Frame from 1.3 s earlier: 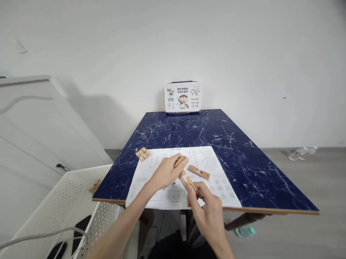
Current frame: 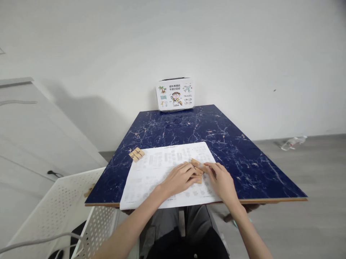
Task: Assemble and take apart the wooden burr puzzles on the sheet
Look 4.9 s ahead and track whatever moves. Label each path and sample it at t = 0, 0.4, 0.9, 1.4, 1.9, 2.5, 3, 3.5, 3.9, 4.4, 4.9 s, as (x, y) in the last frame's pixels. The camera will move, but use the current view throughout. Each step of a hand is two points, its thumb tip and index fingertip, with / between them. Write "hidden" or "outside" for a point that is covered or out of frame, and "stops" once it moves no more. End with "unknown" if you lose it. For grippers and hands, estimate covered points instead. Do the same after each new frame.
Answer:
flat wooden slat with cross-shaped slot: (196, 171) (195, 171) (193, 171) (201, 172) (182, 156) (156, 147) (151, 153) stops
flat slotted wooden slat: (199, 165) (197, 165) (197, 167) (204, 169) (185, 154) (160, 145) (157, 152) stops
flat slotted wooden slat: (195, 178) (192, 177) (189, 177) (198, 176) (179, 158) (153, 150) (146, 154) stops
left hand: (200, 180)/(197, 178) (200, 184)/(195, 163) (187, 169)/(188, 160) (209, 181)/(206, 167) (189, 157)/(186, 154) (160, 147)/(160, 145) (152, 155)/(151, 148) (133, 171)/(132, 174) stops

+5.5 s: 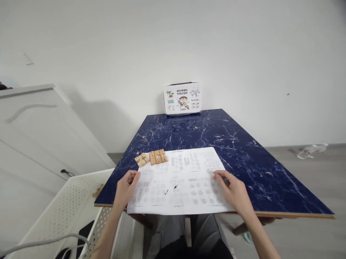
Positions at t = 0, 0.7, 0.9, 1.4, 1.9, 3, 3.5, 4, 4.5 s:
notched pale wooden block: (139, 161) (139, 161) (139, 161) (139, 161) (139, 160) (176, 173) (192, 184) (190, 185) (187, 185)
notched pale wooden block: (142, 160) (142, 160) (142, 160) (142, 159) (141, 158) (181, 172) (197, 183) stops
notched pale wooden block: (145, 158) (145, 158) (145, 158) (145, 157) (144, 157) (185, 171) (202, 182) stops
left hand: (140, 174)/(139, 177) (139, 174)/(138, 177) (139, 172)/(136, 173) (147, 160)/(139, 155) (147, 160)/(140, 155) (189, 177)/(181, 168) (210, 198)/(198, 172) (199, 198)/(192, 179) (193, 198)/(189, 176)
right hand: (217, 177)/(215, 176) (218, 177)/(215, 176) (217, 177)/(215, 176) (218, 177)/(215, 176) (218, 177)/(215, 176) (218, 176)/(215, 176) (218, 176)/(215, 176) (215, 178)/(213, 177) (202, 182)/(203, 177)

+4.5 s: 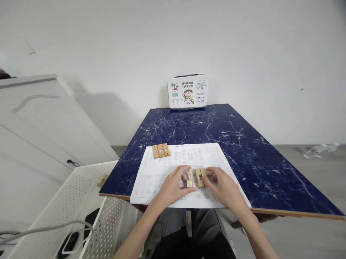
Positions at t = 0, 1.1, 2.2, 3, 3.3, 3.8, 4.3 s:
notched pale wooden block: (190, 178) (188, 178) (187, 174) (181, 171) (180, 172) (178, 174) (177, 174)
notched pale wooden block: (205, 176) (205, 170) (174, 165) (174, 169) (175, 168) stops
left hand: (196, 191)/(192, 169) (196, 189)/(189, 170) (174, 166)/(180, 168) (176, 174)/(180, 166) (177, 177)/(184, 172) (177, 177)/(185, 174) (178, 179)/(185, 178)
right hand: (206, 176)/(206, 172) (209, 167)/(202, 162) (187, 181)/(191, 175) (185, 178)/(183, 172) (185, 178)/(182, 174) stops

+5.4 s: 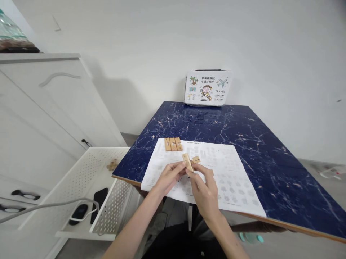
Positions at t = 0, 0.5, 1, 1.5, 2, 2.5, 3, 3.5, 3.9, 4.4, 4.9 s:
notched pale wooden block: (188, 163) (186, 165) (189, 168) (191, 167) (191, 168) (191, 167) (193, 169) (195, 173) (196, 175) (195, 172) (195, 172)
notched pale wooden block: (211, 173) (209, 175) (211, 176) (208, 175) (212, 175) (217, 183) (221, 183) (205, 179) (203, 179) stops
notched pale wooden block: (194, 161) (193, 168) (196, 174) (196, 174) (196, 175) (196, 173) (195, 175) (197, 180) stops
left hand: (186, 163)/(193, 167) (192, 166)/(190, 172) (195, 172)/(194, 167) (193, 171)/(196, 163) (194, 172)/(196, 164) (193, 171)/(194, 164) (194, 172)/(196, 163) (195, 177)/(199, 166) (196, 177)/(202, 168) (195, 174)/(199, 165) (196, 176)/(199, 165)
right hand: (196, 177)/(186, 172) (212, 182)/(215, 175) (215, 179)/(212, 179) (217, 178)/(208, 172) (216, 178)/(210, 171) (219, 174)/(209, 172) (216, 185)/(214, 171) (200, 184)/(197, 177) (197, 178)/(195, 177) (198, 175)/(198, 174) (197, 176)/(198, 182)

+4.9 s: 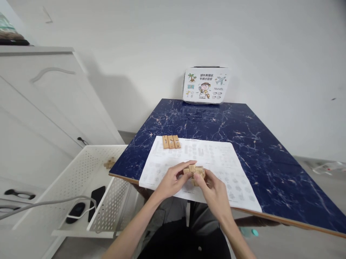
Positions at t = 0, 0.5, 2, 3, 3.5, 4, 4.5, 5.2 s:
notched pale wooden block: (192, 170) (192, 170) (196, 173) (200, 178) (203, 181) (200, 185) (205, 179) (238, 147)
notched pale wooden block: (199, 175) (197, 176) (201, 179) (204, 181) (205, 185) (201, 188) (205, 180) (239, 147)
notched pale wooden block: (195, 178) (194, 179) (199, 182) (201, 185) (204, 186) (199, 186) (203, 179) (238, 147)
left hand: (193, 174)/(196, 163) (193, 173)/(196, 163) (204, 193)/(200, 166) (199, 172)/(202, 170) (210, 203)/(208, 170) (210, 208)/(205, 173) (199, 196)/(196, 162) (169, 163)/(170, 163)
right hand: (194, 173)/(195, 179) (198, 170)/(196, 184) (203, 174)/(196, 168) (209, 176)/(198, 169) unknown

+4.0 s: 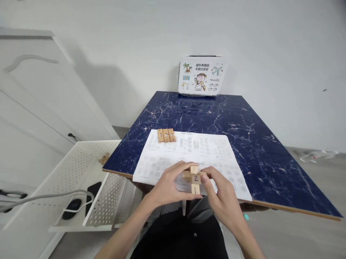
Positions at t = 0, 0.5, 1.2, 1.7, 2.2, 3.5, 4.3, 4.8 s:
flat wooden slat with cross-shaped slot: (166, 135) (166, 135) (166, 135) (166, 135) (166, 135) (166, 135) (169, 129) (195, 153)
flat slotted wooden slat: (172, 135) (172, 135) (172, 135) (172, 135) (172, 135) (172, 135) (175, 129) (201, 156)
flat slotted wooden slat: (161, 135) (161, 135) (161, 135) (161, 135) (161, 135) (161, 135) (162, 129) (189, 149)
notched pale wooden block: (195, 178) (199, 171) (233, 139) stops
notched pale wooden block: (195, 180) (200, 173) (233, 139) stops
notched pale wooden block: (194, 178) (198, 171) (232, 138) stops
left hand: (203, 200)/(199, 166) (193, 189)/(190, 155) (164, 157)/(165, 157) (165, 156)/(165, 158) (170, 156)/(171, 157) (168, 153)/(168, 155) (182, 139)/(177, 129) (201, 172)/(205, 156)
right hand: (202, 176)/(198, 180) (208, 167)/(207, 185) (226, 152)/(223, 161) (222, 159)/(221, 166) (227, 159)/(226, 165) (230, 160)/(226, 165) stops

